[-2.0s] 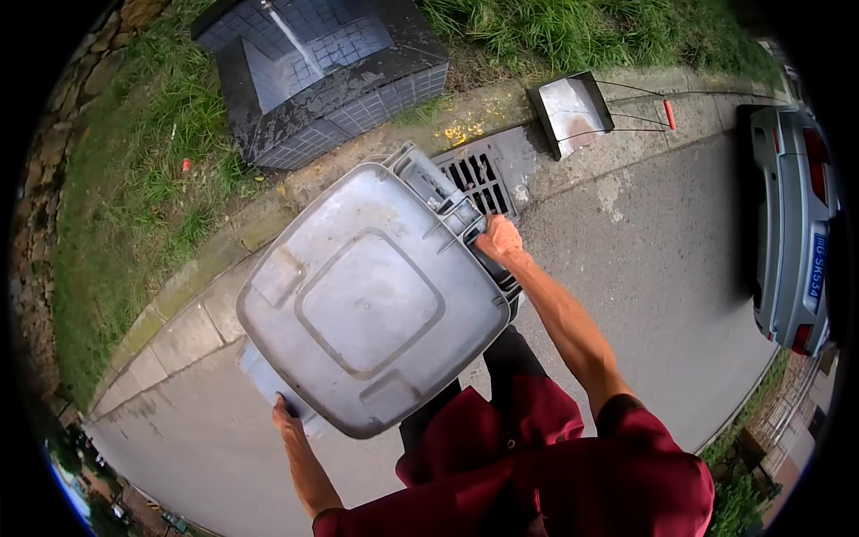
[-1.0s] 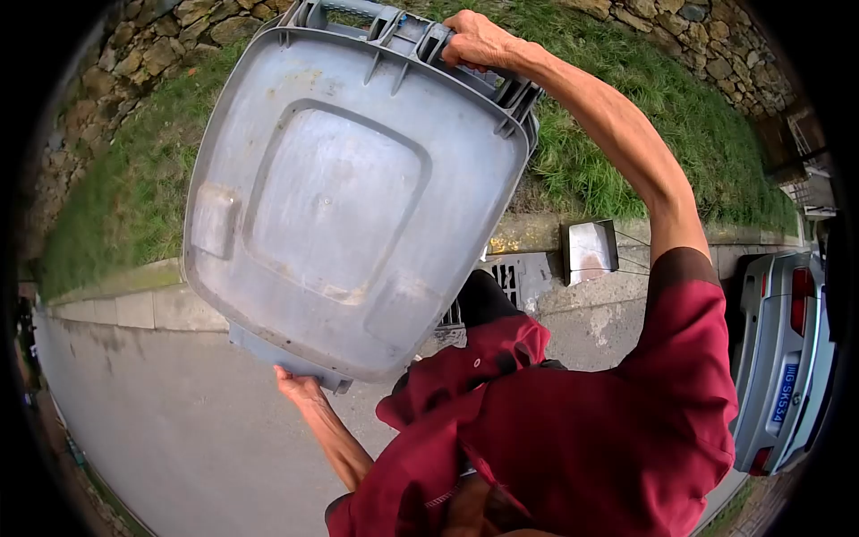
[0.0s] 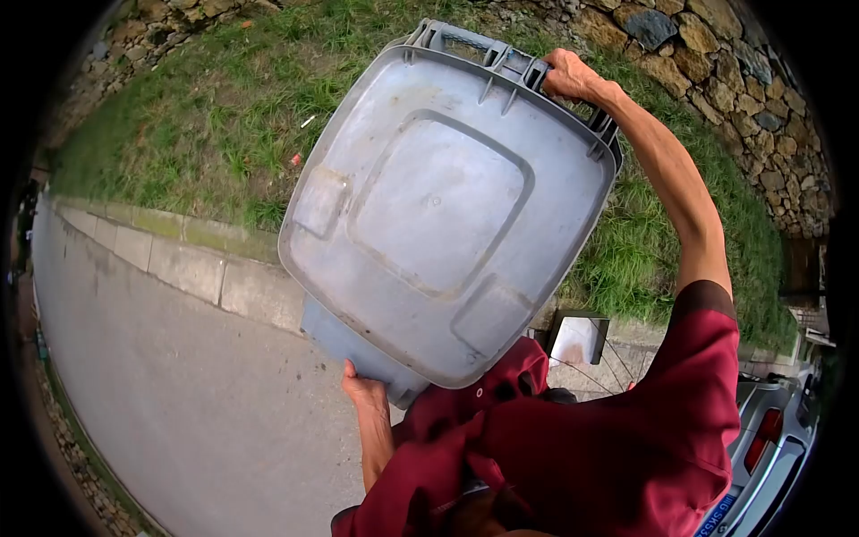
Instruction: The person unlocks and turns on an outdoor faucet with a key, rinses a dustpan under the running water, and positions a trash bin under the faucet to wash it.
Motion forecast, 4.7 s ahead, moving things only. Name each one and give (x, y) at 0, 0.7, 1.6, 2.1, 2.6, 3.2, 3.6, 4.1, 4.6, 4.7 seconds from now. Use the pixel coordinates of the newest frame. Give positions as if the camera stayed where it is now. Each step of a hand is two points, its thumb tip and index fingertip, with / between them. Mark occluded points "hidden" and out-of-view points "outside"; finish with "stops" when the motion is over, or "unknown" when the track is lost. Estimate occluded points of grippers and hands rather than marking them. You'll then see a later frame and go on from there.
gray plastic trash bin with hinged lid: (436, 217) (450, 219) (460, 194) (449, 223) (451, 235) (488, 203) (450, 169) (453, 157) (463, 171) (461, 173)
left hand: (344, 357)/(353, 347) (445, 333)/(438, 335) (458, 331)/(444, 340) (461, 337)/(447, 360) (472, 322)/(458, 349) (349, 196)/(355, 190) (430, 45)/(445, 37) (456, 34)/(461, 32) (446, 28)/(457, 22) (444, 28)/(454, 19)
right hand: (551, 85)/(548, 81) (528, 61)/(524, 48) (546, 47)/(536, 34) (523, 66)/(532, 51) (504, 322)/(526, 318) (514, 328)/(526, 325) (506, 331)/(523, 333) (451, 331)/(449, 349) (425, 353)/(417, 361) (419, 356)/(412, 363)

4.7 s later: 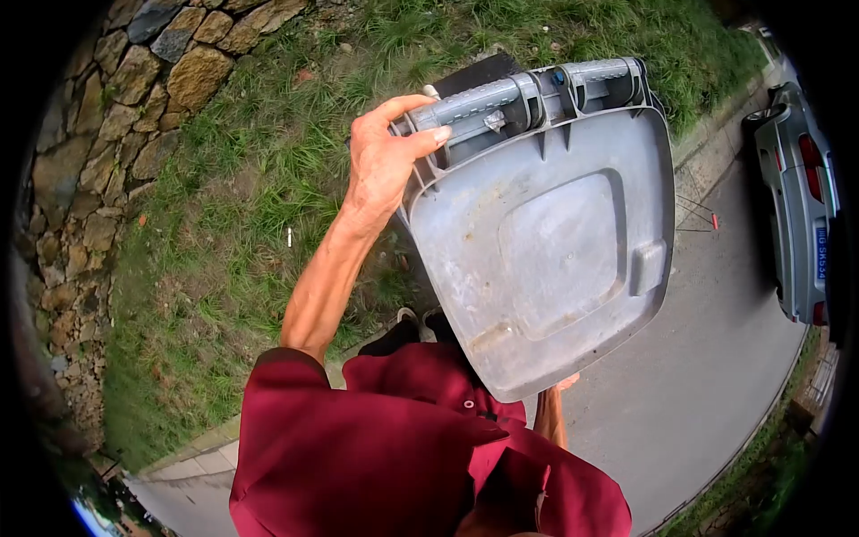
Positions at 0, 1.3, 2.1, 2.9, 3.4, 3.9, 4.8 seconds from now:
gray plastic trash bin with hinged lid: (540, 231) (526, 201) (543, 212) (529, 215) (561, 145) (564, 206) (544, 204)
left hand: (447, 135)/(435, 105) (480, 143)/(483, 138) (485, 137)/(506, 95) (443, 141)/(467, 101) (436, 145)/(450, 105) (414, 165)/(421, 125) (441, 199)/(448, 158)
right hand: (586, 354)/(580, 357) (593, 376)/(586, 377) (598, 392)/(592, 393) (598, 400)/(594, 401) (616, 357)/(632, 344) (530, 255)/(558, 233) (540, 275)/(567, 254)

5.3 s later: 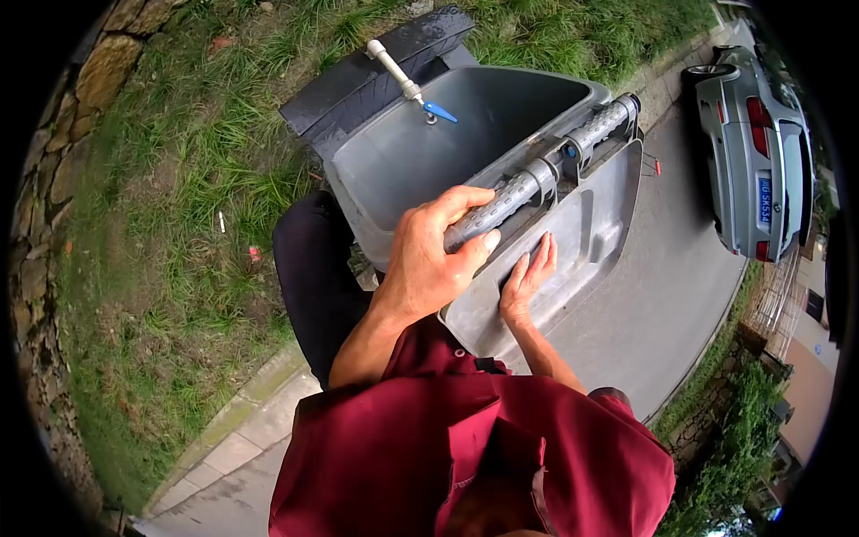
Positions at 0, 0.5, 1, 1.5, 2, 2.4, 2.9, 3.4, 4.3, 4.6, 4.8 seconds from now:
gray plastic trash bin with hinged lid: (497, 201) (511, 211) (514, 233) (563, 254) (568, 256) (569, 251) (588, 269) (527, 231) (496, 215) (486, 235) (484, 237)
left hand: (487, 234)/(487, 197) (488, 237)/(495, 204) (492, 244)/(501, 204) (494, 253)/(506, 217) (489, 255)/(497, 235) (488, 255)/(497, 239) (492, 258)/(498, 246) (496, 266)/(501, 258) (488, 271)/(497, 261) stops
right hand: (524, 257)/(547, 236) (529, 257)/(552, 238) (531, 261)/(553, 241) (535, 265)/(558, 247) stops

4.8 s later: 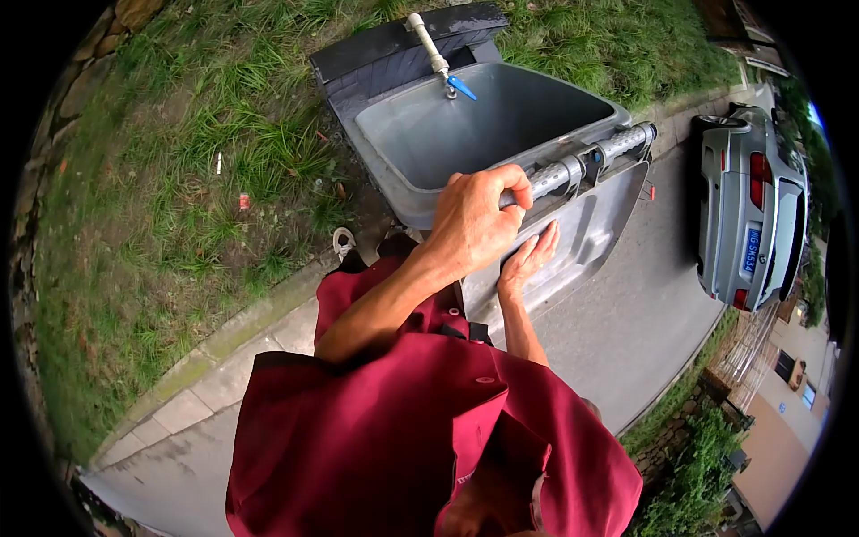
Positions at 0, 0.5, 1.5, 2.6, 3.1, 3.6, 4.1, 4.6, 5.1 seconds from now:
gray plastic trash bin with hinged lid: (507, 175) (495, 177) (556, 190) (562, 208) (567, 208) (534, 189) (518, 184) (516, 178) (516, 176)

